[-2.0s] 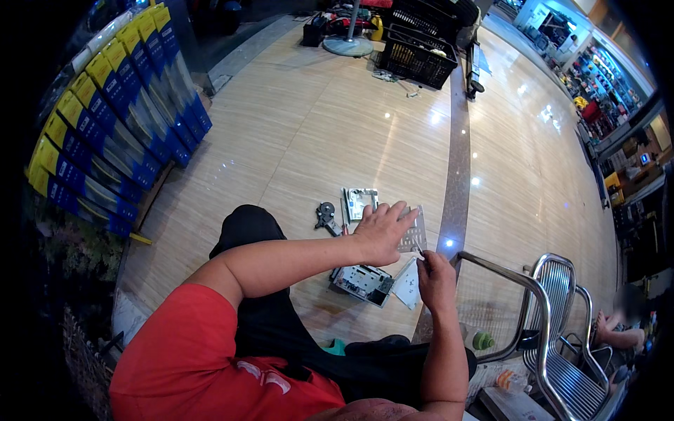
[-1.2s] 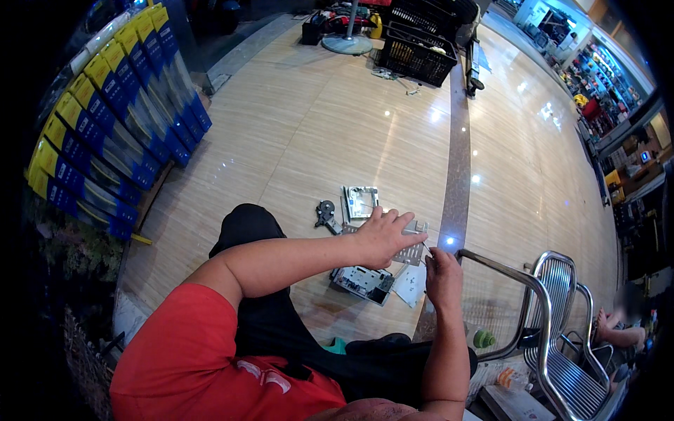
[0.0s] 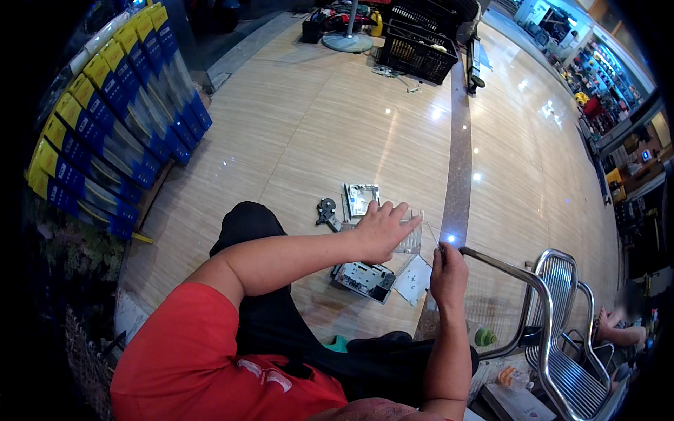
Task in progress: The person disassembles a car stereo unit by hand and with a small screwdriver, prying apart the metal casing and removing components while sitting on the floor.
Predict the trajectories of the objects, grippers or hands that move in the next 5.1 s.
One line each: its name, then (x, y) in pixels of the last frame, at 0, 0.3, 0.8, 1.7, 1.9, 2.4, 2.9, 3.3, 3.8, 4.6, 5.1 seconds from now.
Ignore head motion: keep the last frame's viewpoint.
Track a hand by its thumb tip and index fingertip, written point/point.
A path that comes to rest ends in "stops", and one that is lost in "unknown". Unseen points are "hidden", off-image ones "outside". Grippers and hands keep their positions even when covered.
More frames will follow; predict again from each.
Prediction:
right hand: (437, 251)/(441, 244) (432, 254)/(437, 246) (430, 257)/(437, 247) stops

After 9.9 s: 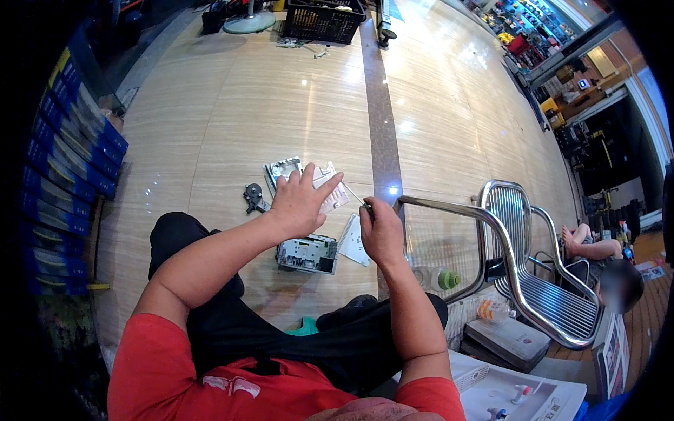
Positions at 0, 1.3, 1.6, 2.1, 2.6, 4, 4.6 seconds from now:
perforated metal cover plate: (327, 191) (330, 189) (329, 187) (326, 190) (323, 191) (321, 182) (357, 177)
small screwdriver: (366, 206) (362, 208) (363, 207) (363, 206) (362, 203) (351, 220) (411, 196)
left hand: (321, 214)/(337, 181) (329, 211)/(325, 158) (333, 209)/(321, 156) (337, 206)/(318, 157) (338, 202)/(315, 155) (323, 160)/(306, 155) (332, 187)/(314, 145)
right hand: (361, 211)/(366, 200) (359, 212)/(363, 201) (359, 212)/(363, 202) (358, 212)/(362, 202) (360, 212)/(362, 201) (342, 217)/(347, 216) (399, 192)/(397, 208)

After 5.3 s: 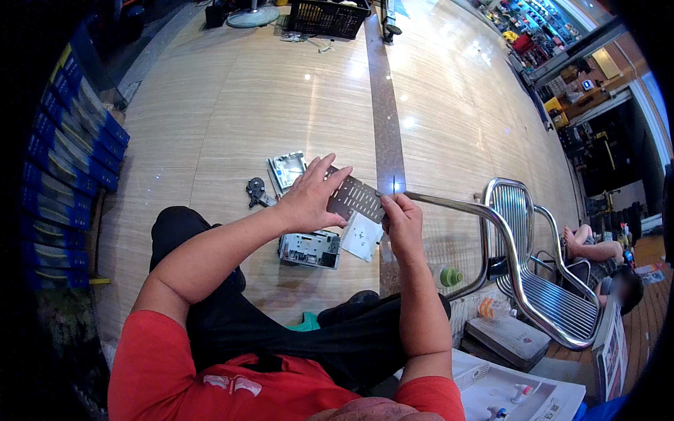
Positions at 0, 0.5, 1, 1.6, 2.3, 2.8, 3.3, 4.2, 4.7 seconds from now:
perforated metal cover plate: (354, 196) (349, 204) (345, 191) (330, 174) (348, 196) (352, 194) (352, 199) (351, 192) (346, 197)
small screwdriver: (393, 195) (383, 198) (386, 191) (356, 209) (389, 191) (392, 190) (391, 190) (383, 193) (379, 194)
left hand: (341, 225)/(348, 167) (342, 225)/(346, 173) (342, 208)/(334, 170) (342, 174)/(331, 165) (340, 187)/(348, 183) (337, 190)/(347, 185) (338, 190)/(348, 186) (341, 190)/(346, 184) (350, 198)/(341, 167)
right hand: (384, 195)/(380, 209) (373, 200)/(371, 214) (380, 193)/(373, 196) (345, 214)/(351, 209) (376, 196)/(371, 202) (382, 194)/(376, 198) (380, 195)/(375, 201) (375, 199)/(375, 200) (370, 201)/(370, 202)

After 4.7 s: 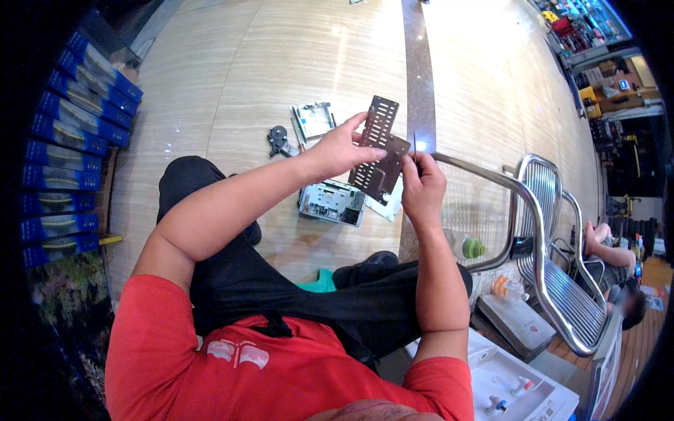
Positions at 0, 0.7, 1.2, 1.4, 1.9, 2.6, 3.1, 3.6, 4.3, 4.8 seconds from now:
perforated metal cover plate: (378, 151) (375, 152) (368, 131) (369, 133) (375, 147) (378, 170) (374, 170) (375, 172) (377, 169) (379, 167)
small screwdriver: (414, 152) (410, 154) (441, 149) (442, 149) (446, 150) (407, 163) hidden hidden hidden hidden
left hand: (383, 152)/(374, 118) (386, 171)/(378, 125) (354, 89)/(401, 115) (354, 88)/(403, 114) (371, 117)/(402, 136) (353, 200)/(380, 165) (346, 194)/(378, 167) (347, 195)/(381, 173) (347, 196)/(383, 170) (350, 189)/(385, 160)
right hand: (404, 158)/(404, 159) (400, 158)/(395, 162) (428, 152)/(422, 156) (428, 153)/(423, 156) (432, 154)/(425, 154) (405, 167)/(407, 156) (395, 178)/(399, 158) (384, 189)/(398, 155) (387, 186)/(399, 160) (391, 184)/(406, 163)

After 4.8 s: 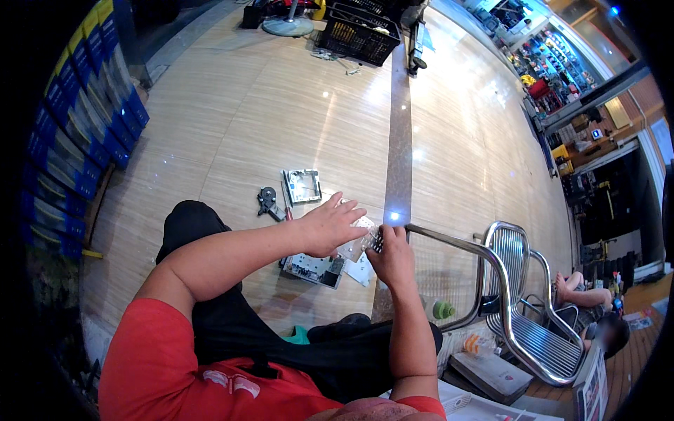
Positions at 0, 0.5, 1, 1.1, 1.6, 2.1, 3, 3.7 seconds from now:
perforated metal cover plate: (360, 236) (369, 218) (366, 219) (366, 219) (370, 215) (374, 212) stops
left hand: (333, 254)/(366, 230) (345, 236)/(364, 204) (346, 240)/(360, 192) (346, 241)/(361, 193) (348, 235)/(367, 197) (352, 225)/(367, 197) (360, 200)/(367, 181) (354, 194)/(357, 178)
right hand: (369, 251)/(383, 233) (378, 244)/(395, 228) (377, 244)/(394, 225) (377, 244)/(393, 226) (380, 243)/(396, 225) (384, 241)/(401, 223) (381, 240)/(395, 225) (378, 240)/(393, 225)

